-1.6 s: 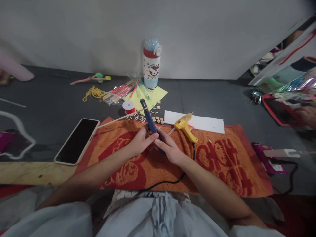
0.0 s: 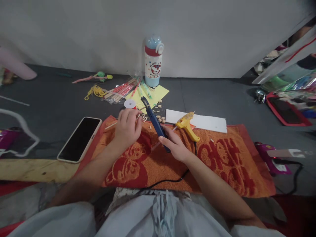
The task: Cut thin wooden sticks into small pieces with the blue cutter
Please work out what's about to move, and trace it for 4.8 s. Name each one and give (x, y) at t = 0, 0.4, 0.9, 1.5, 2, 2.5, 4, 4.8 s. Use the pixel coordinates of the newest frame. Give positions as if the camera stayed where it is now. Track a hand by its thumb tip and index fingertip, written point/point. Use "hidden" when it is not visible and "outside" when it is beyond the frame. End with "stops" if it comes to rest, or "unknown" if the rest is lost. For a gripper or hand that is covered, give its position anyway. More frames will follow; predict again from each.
blue cutter: (155, 122) (152, 126) (152, 128) (151, 130) (152, 130) (153, 127) stops
thin wooden stick: (126, 118) (122, 124) (123, 122) (121, 120) (121, 120) (123, 120) (122, 122) (122, 123)
left hand: (141, 119)/(142, 115) (136, 115)/(139, 115) (137, 116)/(137, 116) (141, 117)/(140, 113) (140, 118)/(139, 113) (137, 115)/(136, 120) (135, 117)/(138, 114) (136, 116)/(138, 120)
right hand: (158, 137)/(155, 125) (157, 140)/(153, 128) (157, 145)/(156, 126) (158, 150)/(153, 131) (161, 151)/(154, 131) (158, 146)/(159, 124) (160, 145)/(155, 126) (160, 145)/(154, 127)

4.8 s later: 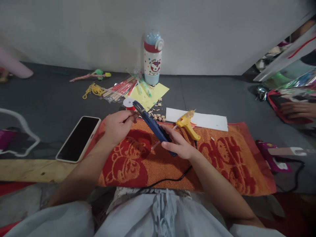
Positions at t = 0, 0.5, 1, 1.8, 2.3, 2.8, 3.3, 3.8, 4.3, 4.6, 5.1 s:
blue cutter: (154, 127) (152, 126) (156, 120) (152, 121) (151, 121) (154, 123) (152, 126) stops
thin wooden stick: (121, 122) (121, 122) (125, 112) (120, 116) (119, 117) (125, 116) (123, 118) stops
left hand: (135, 115)/(137, 119) (134, 115)/(135, 120) (153, 125)/(151, 128) (161, 132)/(157, 126) (162, 132)/(158, 127) (141, 119)/(139, 112) (139, 112)/(141, 108) (139, 114)/(138, 107) (137, 114)/(135, 118) stops
right hand: (160, 144)/(154, 126) (159, 143)/(155, 126) (159, 134)/(155, 125) (156, 137)/(151, 128) (156, 137)/(151, 127) (157, 139)/(156, 123) (157, 147)/(155, 124) (161, 149)/(152, 130) (156, 145)/(157, 123) stops

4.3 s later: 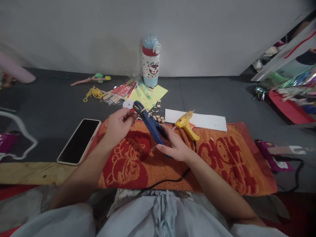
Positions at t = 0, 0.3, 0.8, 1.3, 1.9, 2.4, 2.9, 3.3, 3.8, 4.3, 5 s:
blue cutter: (152, 127) (151, 127) (151, 128) (151, 128) (151, 126) (150, 128) (150, 128) (150, 126) (153, 121) (151, 122) (150, 122)
left hand: (136, 116)/(134, 120) (138, 115)/(135, 120) (138, 116)/(136, 120) (136, 117)/(134, 122) (136, 117)/(134, 122) (138, 116)/(134, 122) (138, 117)/(131, 121) (139, 115)/(135, 120) (157, 129)/(155, 131) (159, 130)/(159, 128) (159, 130)/(159, 127)
right hand: (156, 146)/(156, 124) (157, 147)/(156, 125) (158, 145)/(155, 126) (158, 144)/(154, 126) (158, 143)/(153, 129) (157, 145)/(154, 127) (158, 144)/(153, 129) (157, 141)/(153, 129) (157, 135)/(153, 126) (156, 138)/(151, 127) (156, 138)/(151, 127)

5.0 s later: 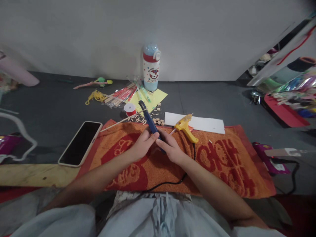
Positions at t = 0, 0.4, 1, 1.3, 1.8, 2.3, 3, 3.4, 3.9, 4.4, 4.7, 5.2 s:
thin wooden stick: (123, 120) (128, 117) (124, 126) stops
left hand: (159, 132)/(159, 129) (144, 122)/(146, 120) (136, 120)/(137, 126) (137, 120)/(136, 127) (138, 119)/(142, 119) (137, 117)/(138, 123) (136, 118)/(136, 123) (133, 121)/(135, 125) (133, 120)/(136, 124) (136, 119)/(138, 123) (134, 119)/(135, 127) (135, 119)/(134, 127)
right hand: (156, 140)/(151, 129) (159, 136)/(155, 127) (155, 140)/(154, 129) (155, 141)/(153, 129) (156, 143)/(151, 131) (157, 142)/(153, 128) (157, 139)/(153, 133) (156, 145)/(152, 129) (156, 146)/(154, 128) (157, 145)/(153, 129) (157, 143)/(153, 128) (157, 141)/(152, 130)

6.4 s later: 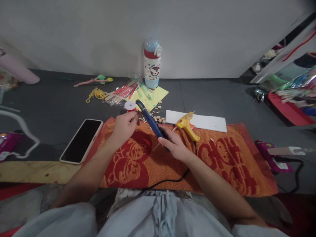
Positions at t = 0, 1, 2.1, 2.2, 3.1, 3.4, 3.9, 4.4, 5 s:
thin wooden stick: (125, 122) (125, 122) (124, 122) (124, 122) (124, 123) (125, 124) (124, 125) (127, 120) (127, 114)
left hand: (139, 116)/(138, 125) (138, 112)/(140, 120) (135, 117)/(138, 123) (135, 117)/(137, 123) (135, 118)/(136, 124) (136, 119)/(135, 126) (136, 119)/(133, 126) (140, 118)/(139, 116) (161, 132)/(161, 127)
right hand: (157, 137)/(154, 128) (162, 131)/(162, 135) (157, 144)/(152, 130) (157, 143)/(152, 130) (158, 140)/(153, 130) (159, 141)/(153, 131) (158, 142)/(152, 134) (157, 137)/(154, 128) (158, 138)/(151, 127)

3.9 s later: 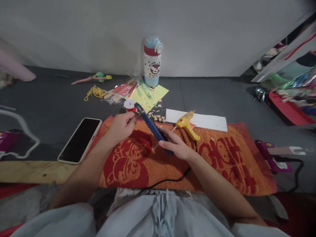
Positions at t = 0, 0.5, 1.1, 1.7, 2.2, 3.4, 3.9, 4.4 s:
blue cutter: (153, 128) (155, 123) (153, 120) (152, 121) (152, 121) (155, 124) (153, 125) (151, 128)
thin wooden stick: (124, 124) (127, 119) (126, 113) (123, 116) (124, 115) (126, 118) (124, 117) (123, 120)
left hand: (136, 118)/(133, 126) (140, 117)/(139, 115) (162, 131)/(161, 126) (163, 132)/(159, 125) (162, 131)/(158, 125) (144, 123)/(145, 127) (136, 118)/(136, 114) (140, 115)/(142, 112)
right hand: (158, 142)/(153, 133) (158, 136)/(154, 127) (158, 137)/(152, 126) (157, 139)/(152, 124) (157, 137)/(151, 125) (158, 142)/(157, 124) (156, 145)/(158, 123) (156, 149)/(155, 127)

